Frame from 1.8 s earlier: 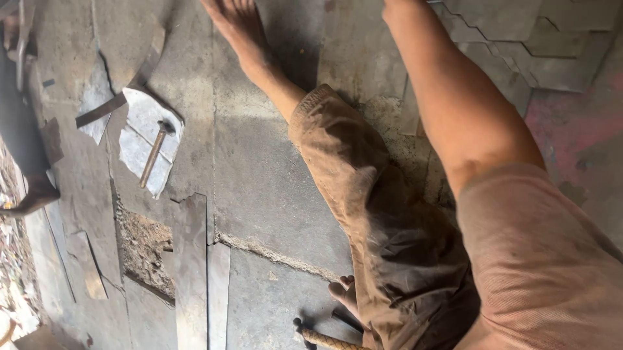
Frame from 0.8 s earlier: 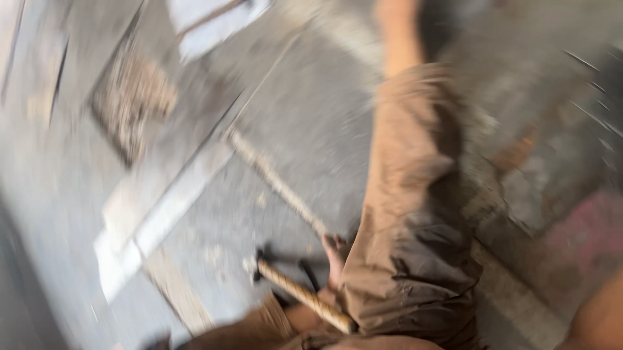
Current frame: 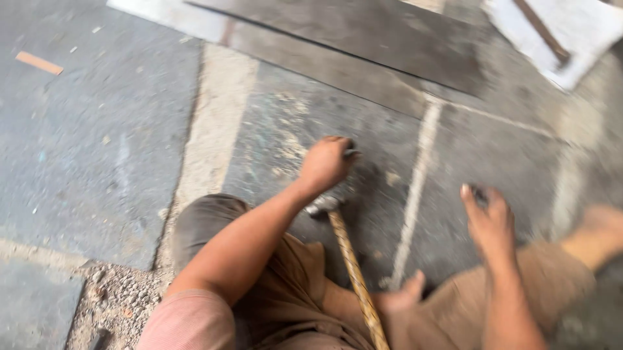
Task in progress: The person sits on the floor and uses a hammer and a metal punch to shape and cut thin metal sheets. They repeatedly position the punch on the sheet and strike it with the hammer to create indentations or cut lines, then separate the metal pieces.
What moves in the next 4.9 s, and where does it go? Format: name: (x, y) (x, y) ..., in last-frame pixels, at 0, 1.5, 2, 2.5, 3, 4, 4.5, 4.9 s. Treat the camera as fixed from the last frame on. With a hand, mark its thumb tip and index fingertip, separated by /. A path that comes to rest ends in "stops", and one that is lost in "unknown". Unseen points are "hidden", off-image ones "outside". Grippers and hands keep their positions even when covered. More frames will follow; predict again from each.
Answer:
long metal sheet with jagged ends: (282, 51) (308, 142) (297, 145) (241, 121) (224, 142) (229, 128) stops
ball-peen hammer with yellow patterned handle: (349, 262) (349, 262) (334, 250) (402, 231) (493, 255) (385, 175) (383, 156) (386, 155)
left hand: (356, 155)/(349, 148) (344, 146)/(331, 128) (346, 172)/(342, 131) (278, 150)/(272, 99) (326, 179)/(288, 130) (332, 190)/(302, 128) stops
right hand: (466, 190)/(477, 187) (315, 197)/(332, 171) (325, 269)/(336, 244) (374, 262)/(381, 252) (430, 214)/(431, 219) (387, 200)/(398, 196) (387, 186)/(394, 190) (385, 182)/(393, 184)

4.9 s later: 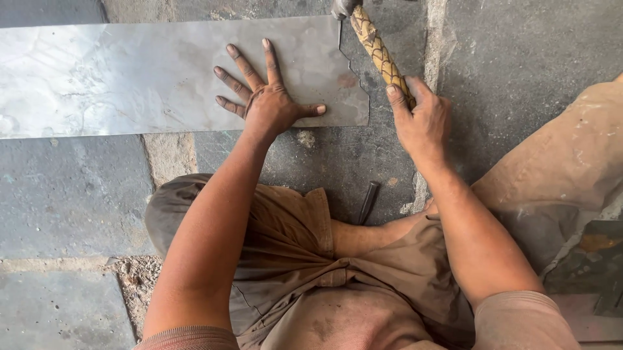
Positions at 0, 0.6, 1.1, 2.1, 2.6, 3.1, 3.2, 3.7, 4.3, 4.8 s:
ball-peen hammer with yellow patterned handle: (377, 51) (395, 101) (405, 120) (418, 149) (465, 93) (483, 105) stops
dark metal punch: (368, 202) (368, 202) (368, 202) (368, 202) (368, 202) (371, 190) (371, 187) (375, 172) (286, 172) (271, 161)
rusty brown metal template plate: hidden hidden hidden hidden hidden hidden hidden hidden (444, 176) (463, 169)
left hand: (327, 114)/(263, 41) (325, 112)/(262, 40) (325, 112)/(262, 39) (328, 109)/(263, 38) (322, 99)/(269, 41) (376, 202)/(367, 172) (367, 202)/(363, 170) (348, 163)/(341, 138) (278, 164)/(287, 157) (295, 148)/(283, 137)
right hand: (387, 88)/(401, 86) (401, 125)/(414, 122) (412, 137)/(426, 137) (422, 157)/(444, 152) (508, 99)/(536, 87) (577, 207)/(595, 214) (552, 236)/(574, 238) (514, 268)/(534, 259) (454, 184)/(454, 168) (474, 165)/(497, 144)

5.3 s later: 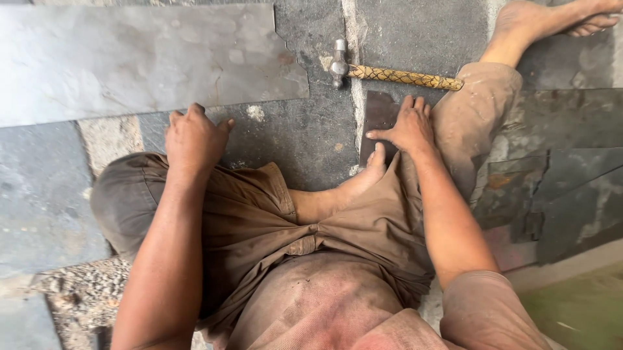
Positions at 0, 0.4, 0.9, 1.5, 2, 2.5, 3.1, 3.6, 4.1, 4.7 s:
dark metal punch: (208, 135) (199, 142) (194, 127) (187, 102) (187, 64) hidden hidden hidden (217, 75) (197, 64)
rusty brown metal template plate: (381, 122) (386, 118) (380, 102) (365, 43) (263, 81) (253, 78) (249, 56) stops
left hand: (230, 122)/(197, 116) (178, 111)/(162, 111) (191, 118)/(176, 111) (174, 93)/(177, 79) (206, 73)/(193, 61) (225, 114)/(220, 56) (216, 116)/(207, 51) (218, 108)/(209, 53) (213, 109)/(205, 56) (211, 95)/(199, 46)
right hand: (369, 137)/(410, 99) (389, 108)/(411, 89) (419, 89)/(421, 86) (396, 80)/(405, 72) (331, 111)/(336, 102) (297, 123)/(306, 94) (295, 108)/(301, 90) (298, 100)/(305, 86) (298, 101)/(305, 91) (304, 99)/(305, 91)

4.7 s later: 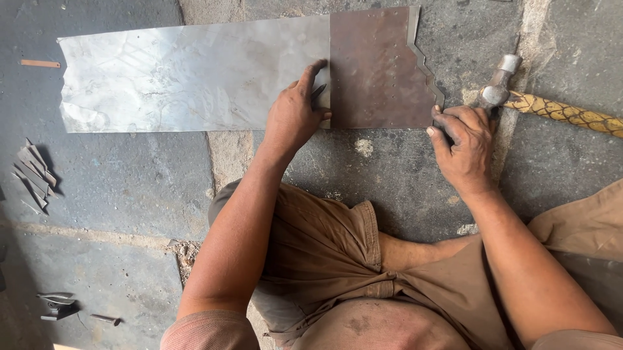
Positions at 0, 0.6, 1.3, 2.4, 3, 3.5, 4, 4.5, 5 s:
left hand: (326, 115)/(323, 63) (329, 119)/(330, 63) (331, 121)/(330, 64) (331, 118)/(330, 62) (328, 117)/(330, 64) (329, 118)/(330, 63) (336, 122)/(330, 66) stops
right hand: (429, 129)/(435, 118) (441, 136)/(436, 119) (436, 131)/(435, 120) stops

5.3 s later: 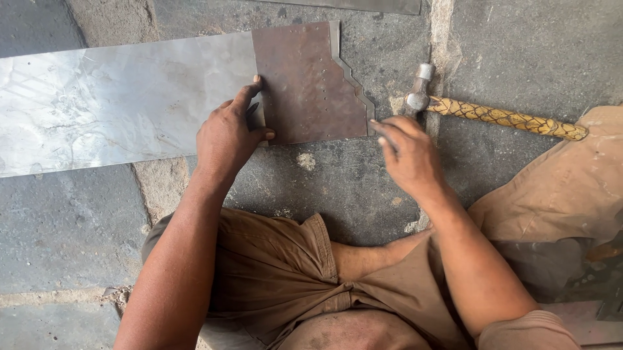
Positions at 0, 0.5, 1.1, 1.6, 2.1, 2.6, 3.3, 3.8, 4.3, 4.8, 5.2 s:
ball-peen hammer with yellow patterned handle: (492, 117) (486, 119) (430, 326) (402, 349) (381, 336) (395, 283) (431, 260) (403, 226) (439, 252) outside (385, 205)
dark metal punch: (252, 110) (254, 103) (267, 78) (247, 89) (228, 99) (208, 110) (294, 125) (307, 119) (308, 117) (310, 114) (326, 125)
left hand: (273, 139)/(259, 83) (272, 133)/(258, 75) (276, 114)/(267, 63) (276, 110)/(268, 65) (269, 107)/(265, 64) (197, 115)/(201, 117) (292, 128)/(294, 126) (318, 126)/(312, 116) (318, 127)/(313, 115) (319, 127)/(313, 113) (324, 132)/(322, 105)
right hand: (384, 137)/(379, 123) (458, 116)/(485, 104) (410, 234)/(409, 221) (397, 282)/(393, 254) (360, 270)/(361, 255) (343, 242)/(352, 235) (370, 218)/(379, 212) (393, 237)/(401, 234) (427, 258)/(410, 240) (509, 349)/(474, 297) (410, 222)/(431, 223)

